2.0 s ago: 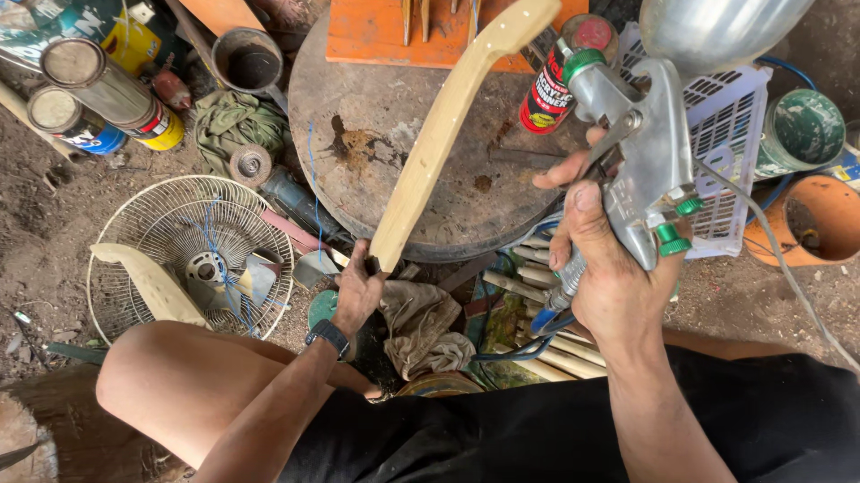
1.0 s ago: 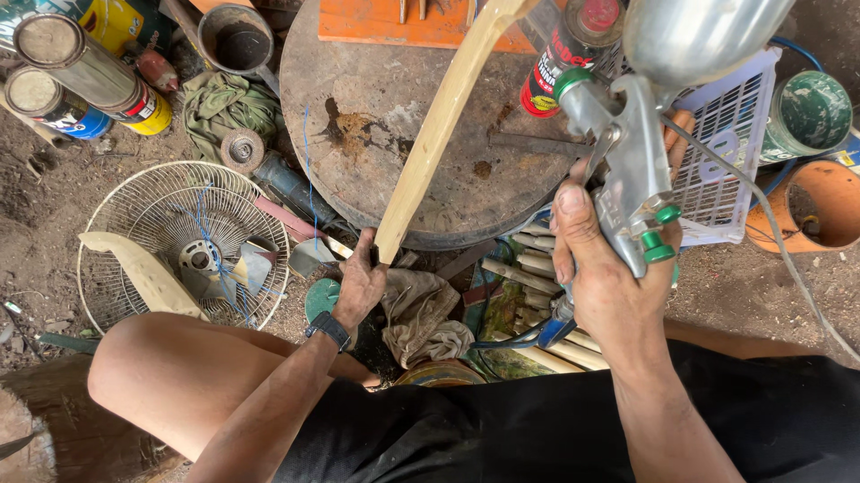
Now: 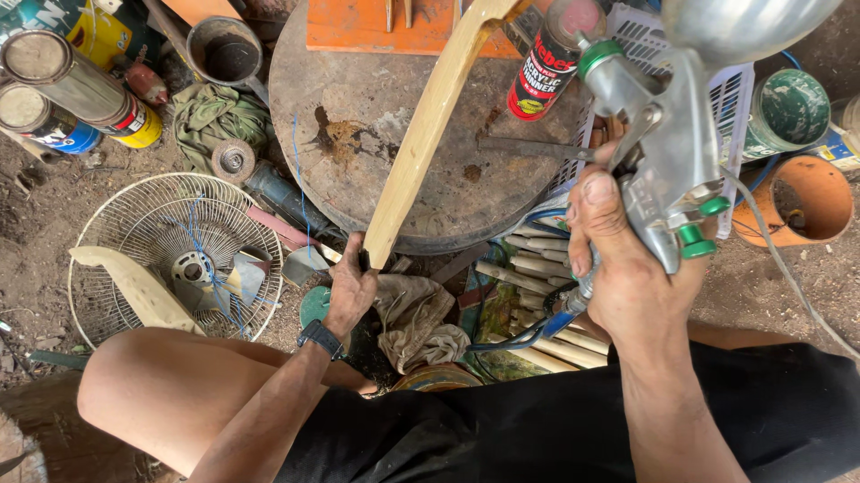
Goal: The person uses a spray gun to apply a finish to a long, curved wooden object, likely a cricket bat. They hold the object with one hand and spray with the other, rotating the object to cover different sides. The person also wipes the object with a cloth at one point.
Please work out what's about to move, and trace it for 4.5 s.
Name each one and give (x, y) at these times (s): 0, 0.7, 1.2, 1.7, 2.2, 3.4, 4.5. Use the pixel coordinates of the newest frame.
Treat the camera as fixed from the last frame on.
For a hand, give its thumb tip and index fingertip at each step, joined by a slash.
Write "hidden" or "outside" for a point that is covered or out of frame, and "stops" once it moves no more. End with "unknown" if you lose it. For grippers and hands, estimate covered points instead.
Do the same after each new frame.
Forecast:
curved wooden sheath with knife: (426, 126) (422, 124) (392, 112) (387, 111) (411, 112) (368, 116) (360, 116)
silver spray gun: (676, 131) (588, 164) (536, 211) (514, 215) (607, 156) (467, 284) (486, 256)
left hand: (369, 271)/(373, 240) (379, 261)/(378, 232) (375, 240)/(367, 220) (379, 237)/(366, 217) (385, 249)/(376, 225) (385, 227)/(364, 211) (386, 243)/(345, 203)
right hand: (593, 177)/(603, 156) (532, 214)/(539, 189) (487, 262)/(492, 231) (470, 267)/(477, 222) (533, 216)/(555, 158) (436, 334)/(444, 299) (450, 300)/(456, 246)

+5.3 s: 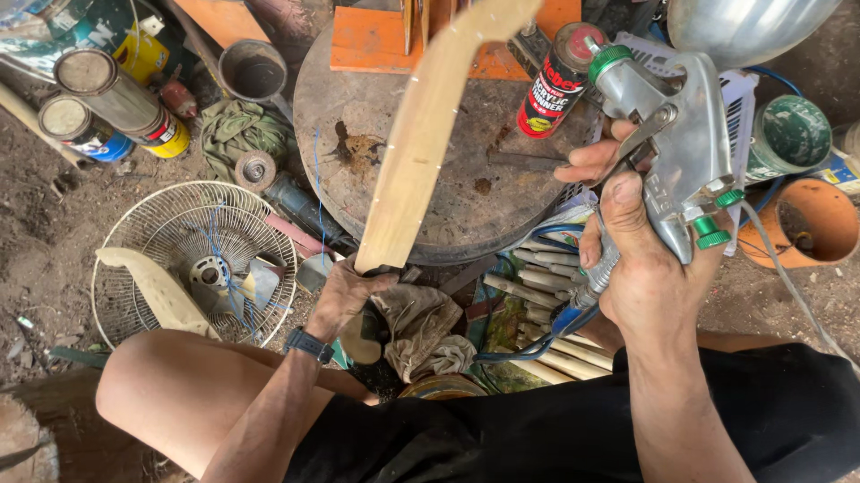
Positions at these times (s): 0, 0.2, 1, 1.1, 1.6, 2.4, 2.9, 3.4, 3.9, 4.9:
curved wooden sheath with knife: (421, 134) (446, 144) (439, 137) (436, 131) (453, 125) (450, 129) (452, 131) (455, 136) (441, 130) (401, 123)
silver spray gun: (685, 134) (679, 126) (603, 193) (587, 201) (624, 183) (718, 158) (686, 168) (609, 187) (542, 236) (549, 231)
left hand: (390, 278)/(385, 247) (397, 288)/(394, 262) (395, 283)/(391, 256) (395, 281)/(391, 253) (381, 286)/(391, 254) (398, 285)/(395, 261) (392, 282)/(391, 253) (396, 276)/(394, 252) (396, 268)/(395, 246) (398, 263)/(392, 248)
right hand: (621, 177)/(625, 131) (622, 167)/(626, 125) (551, 235)/(555, 207) (537, 245)/(541, 217) (564, 221)/(567, 191) (642, 188)/(646, 161) (623, 205)/(626, 162) (551, 236)/(561, 201) (500, 281)/(507, 247) (505, 275)/(509, 248)

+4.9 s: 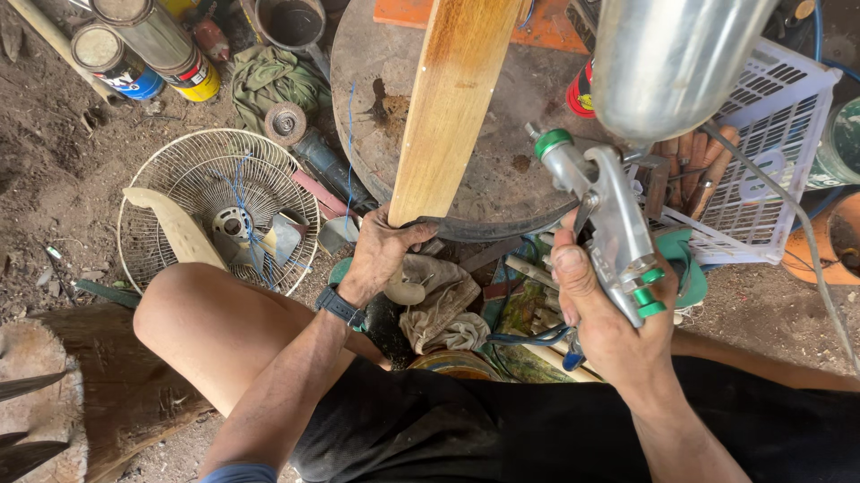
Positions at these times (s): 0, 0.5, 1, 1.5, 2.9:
curved wooden sheath with knife: (454, 83) (458, 91) (433, 80) (452, 143) (461, 126)
silver spray gun: (617, 208) (675, 199) outside (849, 138) outside
left hand: (433, 231)/(428, 215) (417, 229)/(410, 200) (366, 215)/(361, 198) (364, 211)/(353, 198) (371, 208)/(365, 189)
right hand: (562, 250)/(567, 223) (610, 240)/(613, 183) (802, 180)/(760, 126) (771, 191)/(739, 146) (785, 224)/(764, 163)

